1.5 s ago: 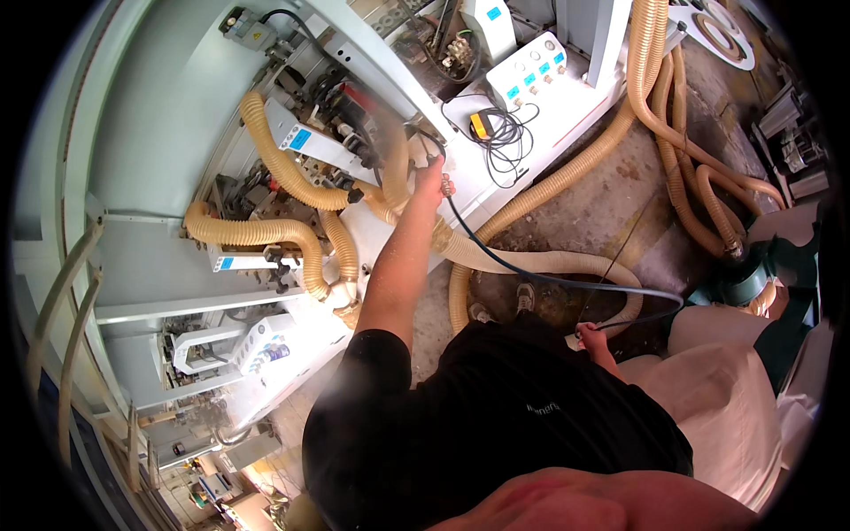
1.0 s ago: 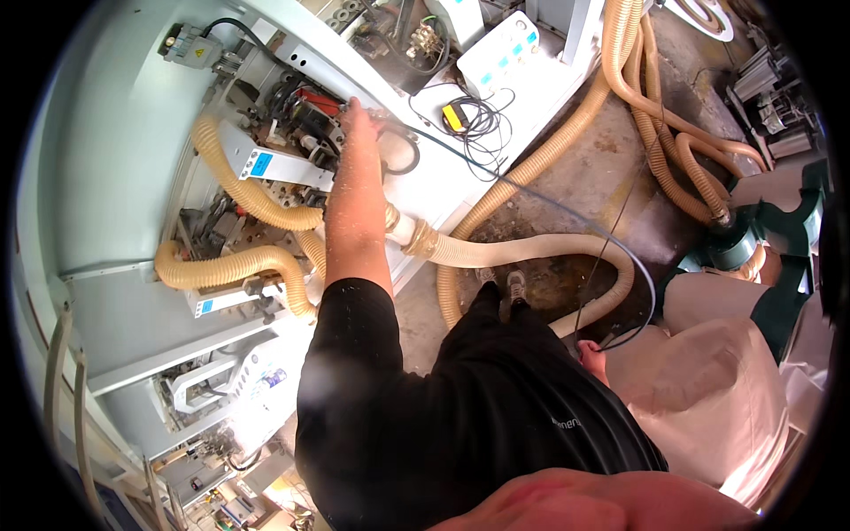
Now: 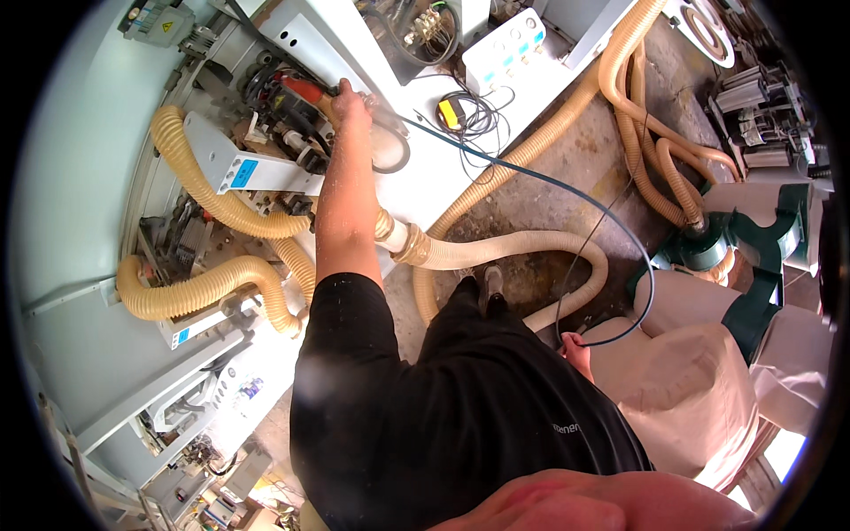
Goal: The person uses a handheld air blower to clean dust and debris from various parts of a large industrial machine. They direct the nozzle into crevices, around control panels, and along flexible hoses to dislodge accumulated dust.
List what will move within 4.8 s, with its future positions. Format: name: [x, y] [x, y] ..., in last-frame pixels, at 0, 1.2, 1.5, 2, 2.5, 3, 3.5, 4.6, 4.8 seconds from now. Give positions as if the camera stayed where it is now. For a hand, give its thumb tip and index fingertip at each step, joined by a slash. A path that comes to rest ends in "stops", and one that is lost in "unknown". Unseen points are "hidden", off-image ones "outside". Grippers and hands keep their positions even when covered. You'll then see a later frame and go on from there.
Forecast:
metal air blow gun: [343, 94] [387, 190] [396, 319] [322, 314] [231, 264] [217, 245] [224, 241] [312, 294] [319, 293]
dark blue air hose: [571, 190] [608, 236] [581, 304] [524, 294] [464, 300] [420, 350] [407, 357] [559, 279] [540, 244]
left hand: [342, 79]/[353, 88] [386, 181]/[394, 185] [378, 314]/[389, 309] [313, 306]/[325, 304] [201, 242]/[216, 247] [196, 226]/[210, 235] [210, 226]/[224, 234] [289, 291]/[304, 289] [301, 288]/[316, 292]
right hand: [565, 334]/[562, 335] [572, 313]/[570, 316] [569, 293]/[568, 297] [552, 286]/[554, 288] [533, 320]/[534, 322] [531, 342]/[532, 344] [534, 351]/[534, 353] [541, 312]/[541, 315] [539, 314]/[538, 317]

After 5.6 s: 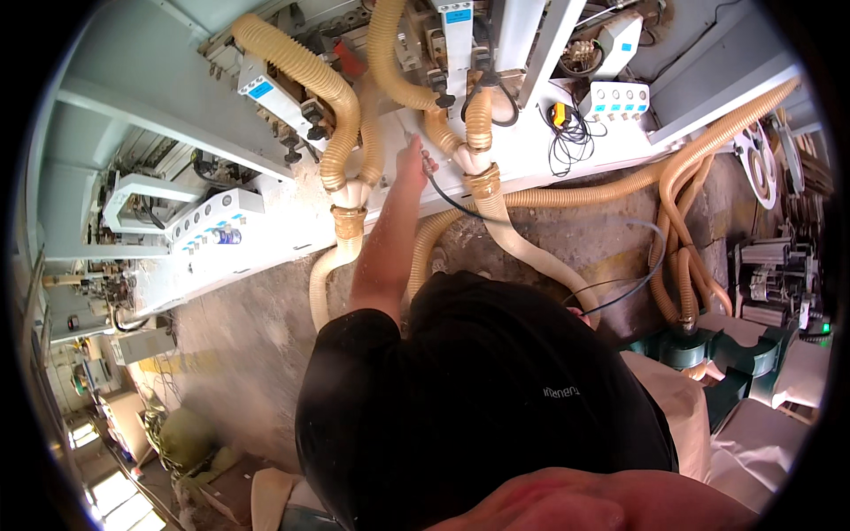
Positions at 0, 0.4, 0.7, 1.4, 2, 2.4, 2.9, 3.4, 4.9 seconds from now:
metal air blow gun: [416, 146] [431, 175] [413, 183] [431, 149] [342, 324] [369, 329] [326, 258] [259, 201] [282, 212]
dark blue air hose: [584, 223] [554, 253] [556, 273] [538, 313] [467, 284] [426, 271] [451, 250] [417, 257] [446, 220]
left hand: [414, 135]/[422, 146] [438, 176]/[440, 192] [427, 183]/[433, 197] [431, 140]/[436, 153] [354, 314]/[357, 321] [377, 316]/[380, 324] [329, 257]/[337, 265] [268, 206]/[278, 215] [285, 202]/[293, 210]
right hand: [564, 308]/[561, 312] [565, 295]/[563, 298] [567, 297]/[564, 300] [556, 322]/[553, 327] [543, 281]/[543, 286] [522, 267]/[525, 271] [531, 273]/[532, 277] [477, 275]/[479, 280] [502, 304]/[500, 306]

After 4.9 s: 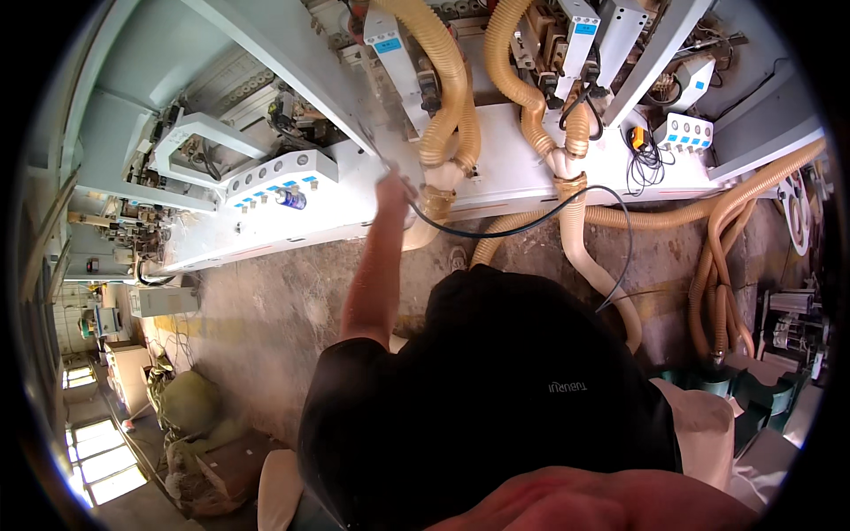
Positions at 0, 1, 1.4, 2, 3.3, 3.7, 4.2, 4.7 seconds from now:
metal air blow gun: [389, 170] [385, 147] [384, 142] [371, 179] [467, 133] [486, 130] [502, 119] [512, 121]
dark blue air hose: [551, 215] [489, 228] [434, 269] [446, 298] [607, 223] [606, 235] [621, 202] [581, 233]
left hand: [396, 160]/[402, 171] [389, 145]/[388, 158] [384, 140]/[385, 151] [365, 179]/[377, 189] [475, 123]/[477, 133] [491, 128]/[488, 142] [511, 114]/[510, 125] [514, 112]/[516, 123]
right hand: [576, 310]/[573, 312] [557, 319]/[561, 323] [552, 325]/[556, 330] [557, 308]/[561, 309] [559, 359]/[556, 363] [563, 344]/[563, 347] [560, 344]/[562, 350] [564, 335]/[568, 342]

